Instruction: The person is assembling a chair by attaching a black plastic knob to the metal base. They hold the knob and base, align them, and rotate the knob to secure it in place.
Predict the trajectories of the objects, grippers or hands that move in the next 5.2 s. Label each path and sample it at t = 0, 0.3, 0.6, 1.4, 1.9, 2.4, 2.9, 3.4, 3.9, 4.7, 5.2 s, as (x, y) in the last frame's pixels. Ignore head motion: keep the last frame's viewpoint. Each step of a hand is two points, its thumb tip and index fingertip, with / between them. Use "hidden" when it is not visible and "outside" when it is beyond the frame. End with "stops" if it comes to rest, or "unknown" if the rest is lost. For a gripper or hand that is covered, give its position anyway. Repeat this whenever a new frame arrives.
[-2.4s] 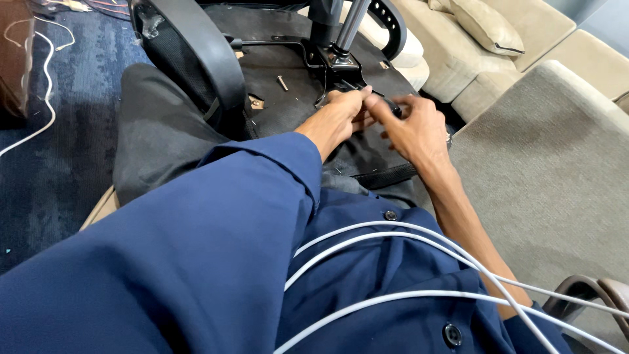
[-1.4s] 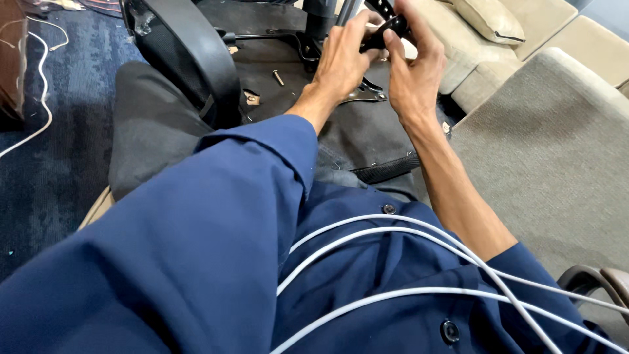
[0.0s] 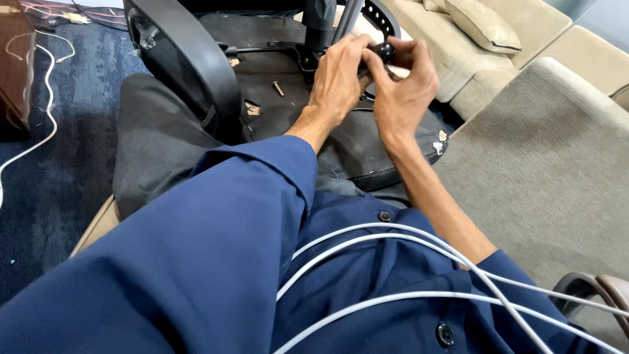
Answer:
black-handled screwdriver: (375, 55) (376, 58) (378, 66) (375, 52) (375, 55) (374, 59) (378, 62) (382, 69) (373, 60) (377, 57) (381, 58)
left hand: (373, 71)/(372, 48) (373, 70)/(379, 37) (370, 81)/(367, 55) (369, 65)/(376, 31) (367, 70)/(373, 39) (369, 67)/(372, 43) (367, 76)/(374, 48) (367, 80)/(373, 49) (363, 74)/(373, 43) (368, 71)/(372, 33) (367, 69)/(375, 25)
right hand: (369, 50)/(391, 41) (378, 59)/(394, 25) (372, 58)/(391, 53) (372, 60)/(389, 26) (370, 59)/(390, 37) (370, 65)/(391, 48) (368, 62)/(395, 55) (372, 60)/(396, 63) (363, 63)/(388, 54) (379, 69)/(398, 35) (377, 68)/(402, 38)

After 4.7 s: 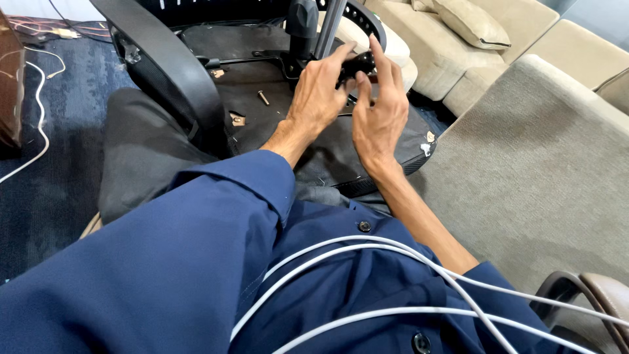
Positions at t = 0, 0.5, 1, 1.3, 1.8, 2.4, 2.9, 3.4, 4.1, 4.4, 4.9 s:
left hand: (351, 78)/(353, 41) (350, 76)/(355, 33) (347, 76)/(351, 41) (341, 82)/(354, 47) (355, 85)/(352, 42) (343, 81)/(355, 45) (345, 79)/(356, 44) (354, 81)/(355, 43) (341, 81)/(359, 35) (353, 86)/(355, 35) (340, 87)/(358, 43)
right hand: (360, 77)/(376, 43) (357, 76)/(381, 46) (350, 74)/(380, 53) (349, 71)/(373, 60) (348, 73)/(372, 66) (351, 72)/(375, 69) (354, 71)/(377, 71) (353, 71)/(378, 66) (355, 73)/(377, 61) (352, 74)/(378, 66) (351, 77)/(370, 63)

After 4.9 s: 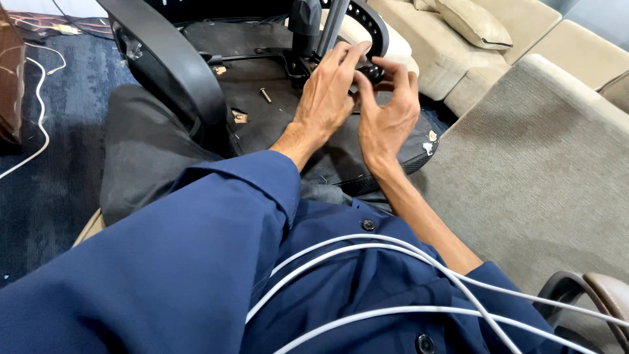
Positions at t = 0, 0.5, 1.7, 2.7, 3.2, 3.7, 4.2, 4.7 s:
left hand: (346, 86)/(365, 41) (349, 83)/(362, 30) (355, 82)/(363, 59) (354, 82)/(362, 54) (358, 79)/(365, 56) (356, 82)/(361, 52) (355, 85)/(361, 53) (349, 84)/(365, 54)
right hand: (358, 75)/(377, 62) (357, 75)/(381, 68) (355, 68)/(379, 67) (355, 73)/(376, 60) (354, 76)/(377, 66) (352, 72)/(380, 71) stops

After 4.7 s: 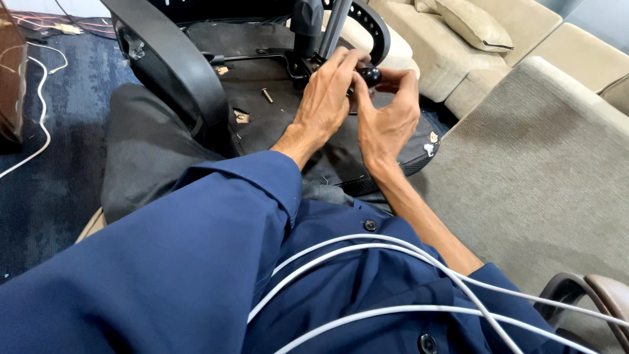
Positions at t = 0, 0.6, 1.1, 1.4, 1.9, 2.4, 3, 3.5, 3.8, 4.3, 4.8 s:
left hand: (349, 84)/(365, 54) (358, 78)/(367, 49) (352, 78)/(364, 44) (366, 88)/(360, 45) (352, 87)/(364, 49) (366, 85)/(365, 44) (360, 91)/(364, 55) (362, 91)/(365, 40) (356, 82)/(364, 51) stops
right hand: (357, 76)/(382, 74) (360, 79)/(377, 61) (356, 76)/(381, 65) (357, 78)/(382, 65) (357, 77)/(380, 61) (362, 76)/(381, 58) (358, 79)/(380, 63) (361, 76)/(382, 59) (363, 73)/(391, 61) (363, 71)/(387, 67) (359, 81)/(387, 65)

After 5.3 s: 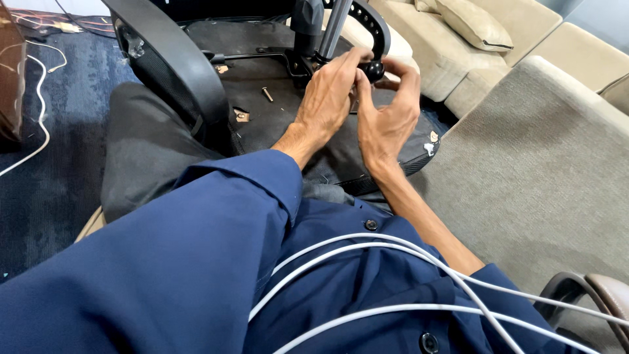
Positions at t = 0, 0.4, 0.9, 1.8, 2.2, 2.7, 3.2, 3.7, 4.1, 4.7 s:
right hand: (360, 73)/(386, 63) (362, 74)/(388, 76) (361, 78)/(384, 75) (364, 75)/(383, 56) (373, 79)/(396, 54) (366, 82)/(385, 53) (364, 79)/(380, 56) (365, 78)/(384, 55) (361, 70)/(389, 74) (364, 76)/(390, 66)

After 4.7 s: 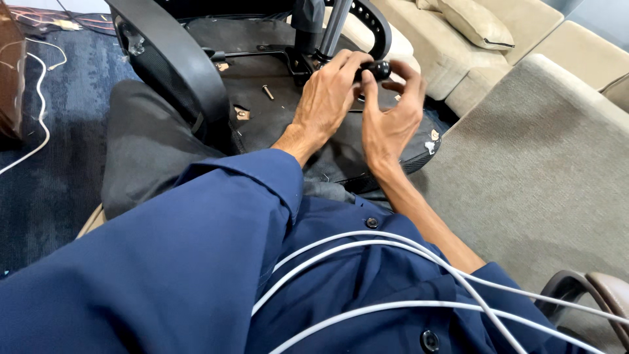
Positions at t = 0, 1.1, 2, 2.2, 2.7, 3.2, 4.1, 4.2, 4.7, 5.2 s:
left hand: (359, 83)/(367, 57) (353, 78)/(369, 56) (354, 88)/(368, 56) (361, 75)/(371, 44) (349, 85)/(371, 55) (361, 78)/(373, 46) (362, 89)/(370, 49) (356, 78)/(369, 52) (350, 83)/(366, 43) (357, 80)/(368, 35)

